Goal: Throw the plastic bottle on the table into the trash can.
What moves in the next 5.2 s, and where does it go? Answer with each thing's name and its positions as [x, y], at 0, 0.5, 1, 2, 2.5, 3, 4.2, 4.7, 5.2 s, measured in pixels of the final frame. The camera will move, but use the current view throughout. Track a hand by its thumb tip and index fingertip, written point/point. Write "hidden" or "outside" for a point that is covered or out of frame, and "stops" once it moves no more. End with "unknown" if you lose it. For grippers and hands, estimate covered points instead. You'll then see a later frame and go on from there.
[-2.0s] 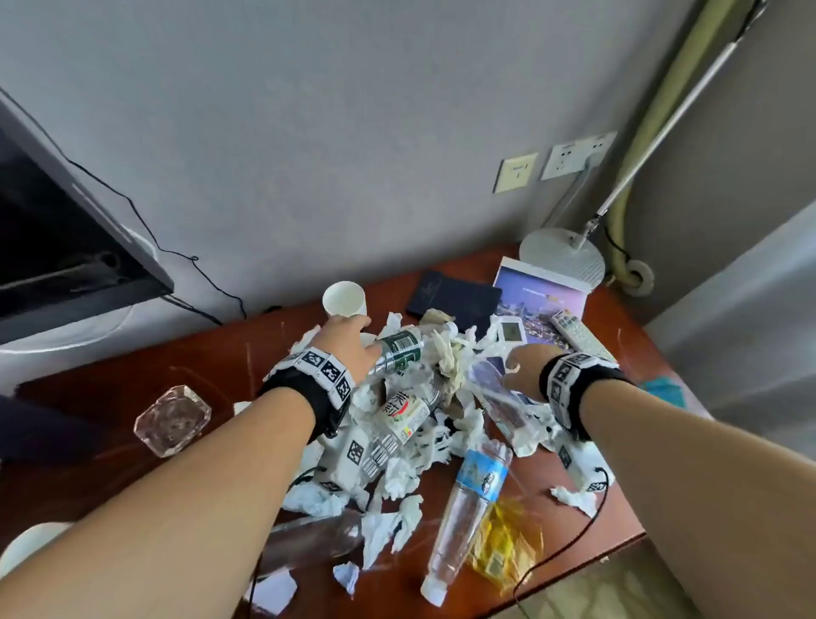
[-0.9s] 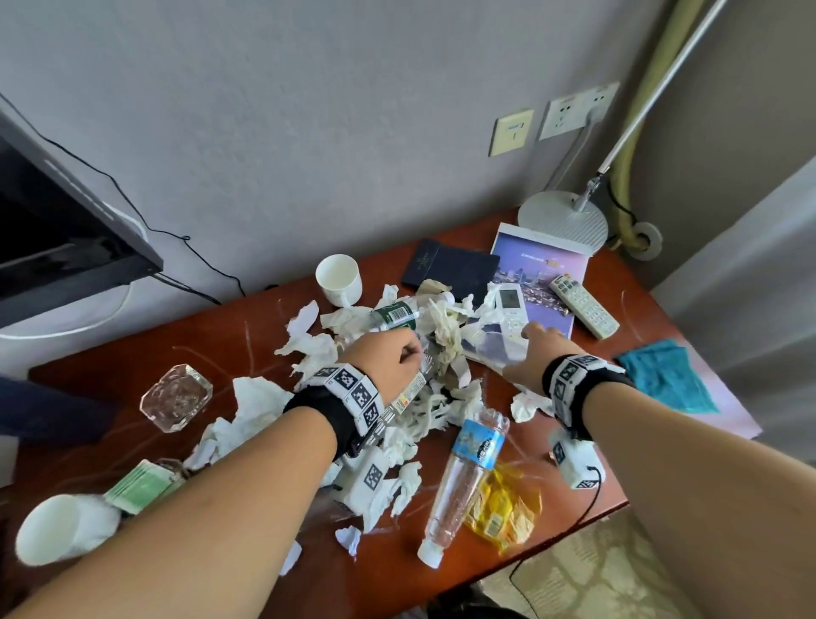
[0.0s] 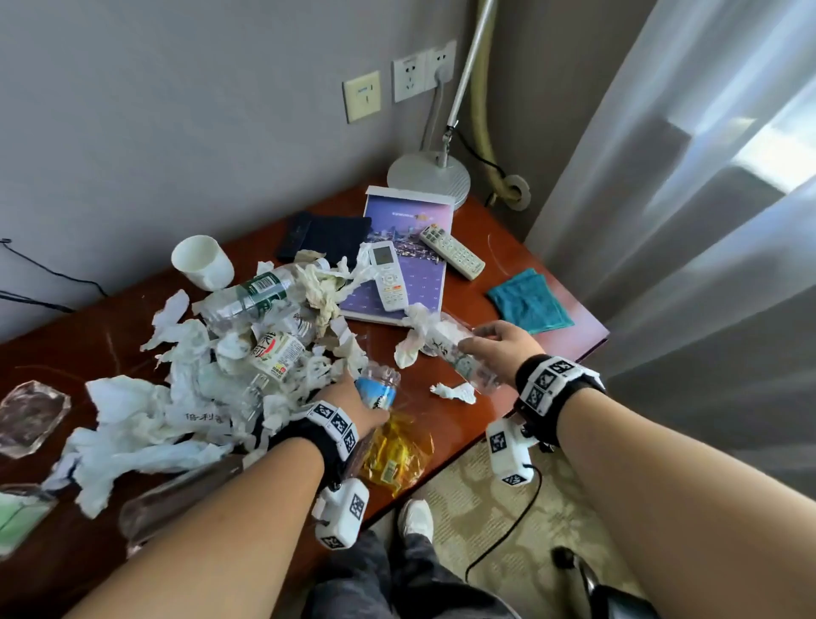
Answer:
clear bottle with blue label: [370, 411] [305, 368] outside hidden hidden hidden outside outside outside
clear bottle with pale label and white cap: [456, 350] [471, 392] hidden hidden hidden hidden outside outside outside
left hand: [386, 414]/[349, 386] [336, 338]/[287, 318] outside unknown
right hand: [455, 342]/[471, 336] [452, 332]/[469, 326] [312, 580]/[323, 509] unknown

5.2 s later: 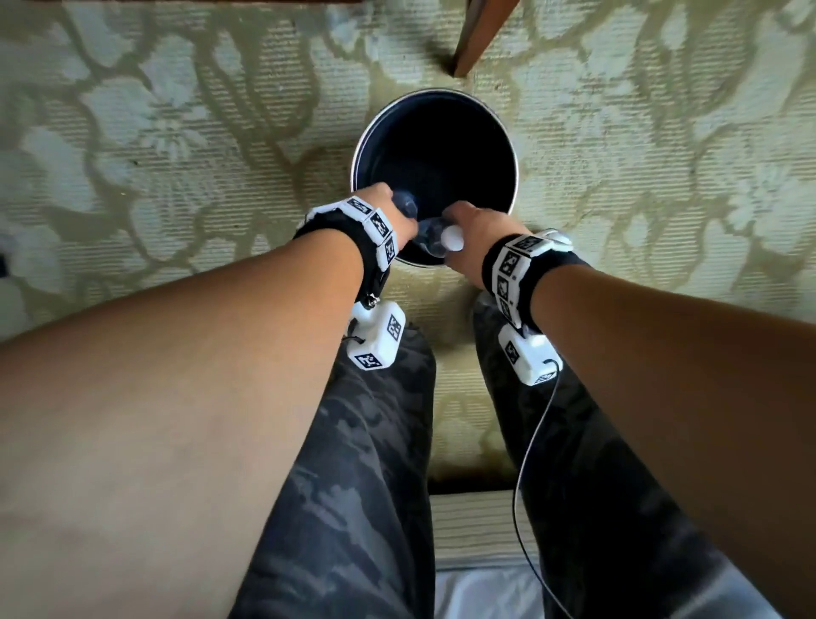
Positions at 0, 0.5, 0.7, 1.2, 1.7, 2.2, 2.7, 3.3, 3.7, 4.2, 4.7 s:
clear bottle with pale label and white cap: [436, 237] [547, 240] [547, 240] hidden hidden hidden hidden hidden hidden hidden hidden
left hand: [426, 221]/[399, 214] outside unknown
right hand: [453, 252]/[449, 213] [649, 67]/outside unknown

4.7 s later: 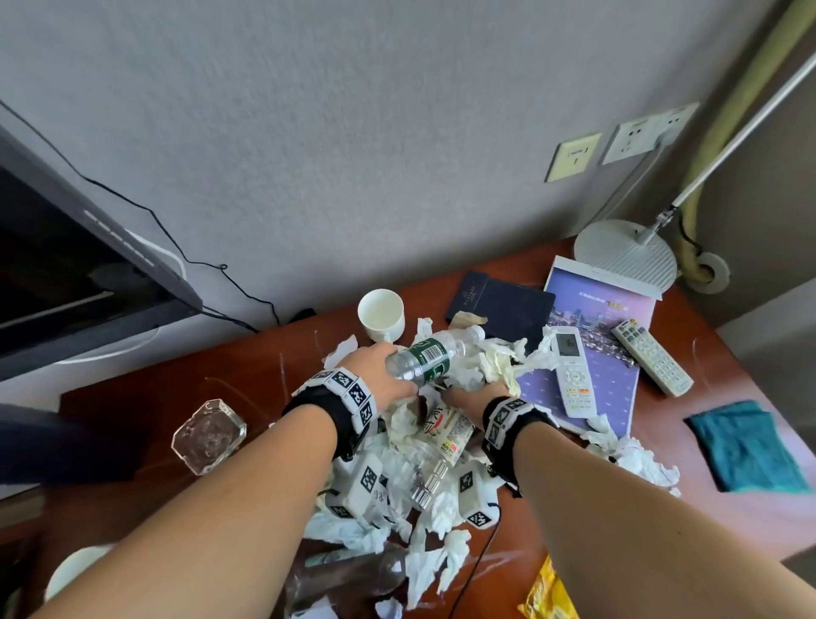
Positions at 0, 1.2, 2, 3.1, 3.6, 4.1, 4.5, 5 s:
clear bottle with green label: [431, 356] [248, 476] [242, 455] outside hidden hidden hidden outside
clear bottle with cream label and black cap: [440, 447] [383, 553] [402, 497] outside outside hidden hidden hidden
left hand: [415, 386]/[397, 357] [221, 532]/[202, 503] [219, 499]/[205, 486] outside unknown
right hand: [433, 392]/[471, 402] [373, 510]/[448, 437] [394, 487]/[423, 416] outside outside unknown

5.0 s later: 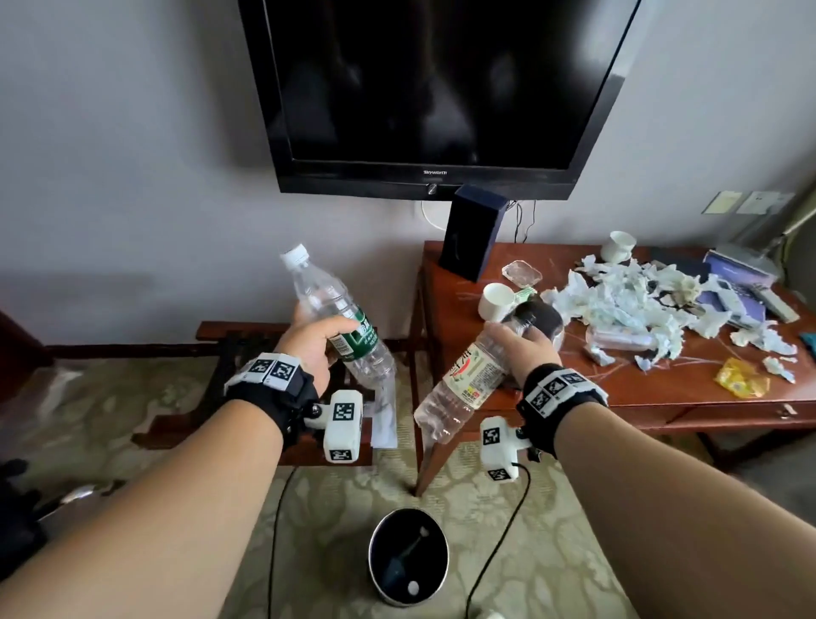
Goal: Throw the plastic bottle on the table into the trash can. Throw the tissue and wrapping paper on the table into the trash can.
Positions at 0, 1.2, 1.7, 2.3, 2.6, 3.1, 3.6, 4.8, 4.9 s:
clear bottle with green label: [342, 322] [397, 557] [388, 559] [388, 559] [388, 559] hidden hidden hidden hidden
clear bottle with cream label and black cap: [467, 383] [429, 549] [422, 553] [426, 563] [426, 563] hidden hidden hidden hidden
left hand: [360, 330]/[336, 293] [401, 575]/[395, 546] [394, 575]/[384, 550] [398, 437]/[386, 406] [426, 348]/[410, 308] [568, 293]/[562, 247] [693, 296]/[687, 253] [661, 321]/[651, 313] [656, 330]/[647, 320]
right hand: [481, 329]/[495, 335] [428, 552]/[432, 533] [428, 571]/[427, 545] [435, 460]/[436, 435] [459, 377]/[462, 344] [621, 326]/[646, 281] [766, 351]/[784, 313] [761, 374]/[776, 362] [750, 376]/[765, 364]

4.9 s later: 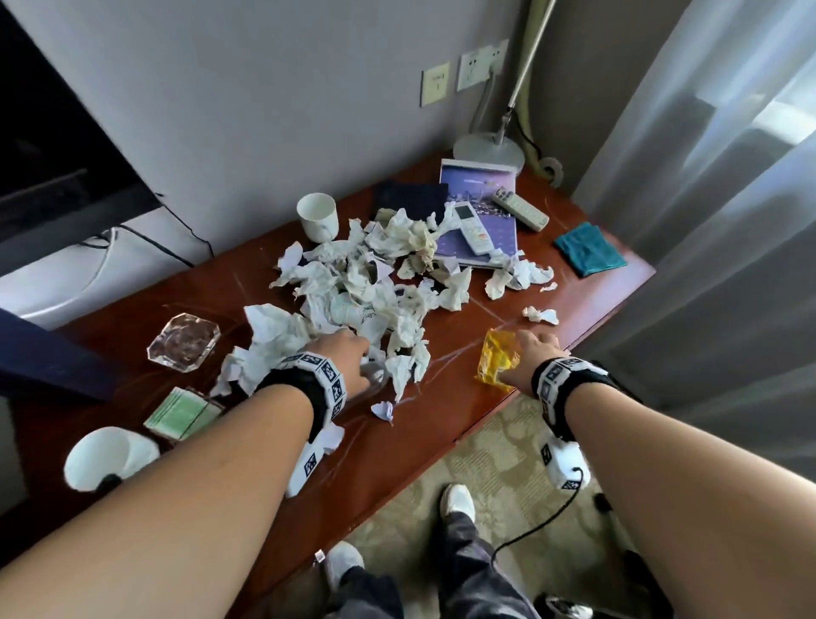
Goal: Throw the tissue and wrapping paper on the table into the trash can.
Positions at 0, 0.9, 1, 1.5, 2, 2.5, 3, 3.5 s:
clear unlabeled bottle: [361, 380] [336, 363] [322, 354] [238, 381] [229, 391] [231, 316] [267, 304] [222, 432]
yellow plastic wrapper: [498, 357] [457, 357] [441, 347] [350, 392] [334, 386] [355, 331] [381, 322] [396, 437]
left hand: [368, 379]/[361, 356] [347, 375]/[329, 343] [334, 367]/[311, 335] [256, 379]/[221, 359] [234, 380]/[214, 362] [243, 319]/[220, 291] [271, 318]/[249, 280] [244, 427]/[198, 367]
right hand: [501, 377]/[518, 337] [451, 336]/[447, 329] [435, 327]/[435, 320] [340, 377]/[344, 360] [333, 373]/[330, 361] [353, 313]/[359, 310] [399, 321]/[393, 310] [397, 407]/[388, 406]

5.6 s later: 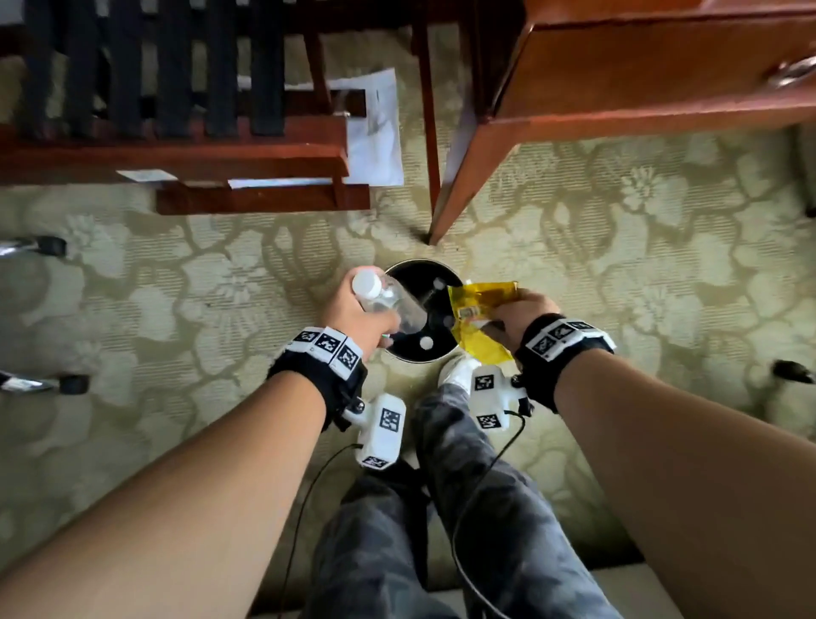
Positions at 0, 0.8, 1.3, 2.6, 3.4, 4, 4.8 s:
clear unlabeled bottle: [393, 300] [395, 311] [397, 318] hidden hidden hidden hidden
yellow plastic wrapper: [482, 319] [450, 319] [399, 294] hidden hidden hidden hidden
left hand: [393, 327]/[384, 282] [389, 324]/[390, 290] [390, 324]/[390, 301] unknown
right hand: [489, 293]/[491, 297] [450, 301]/[452, 312] [446, 313]/[447, 306] unknown

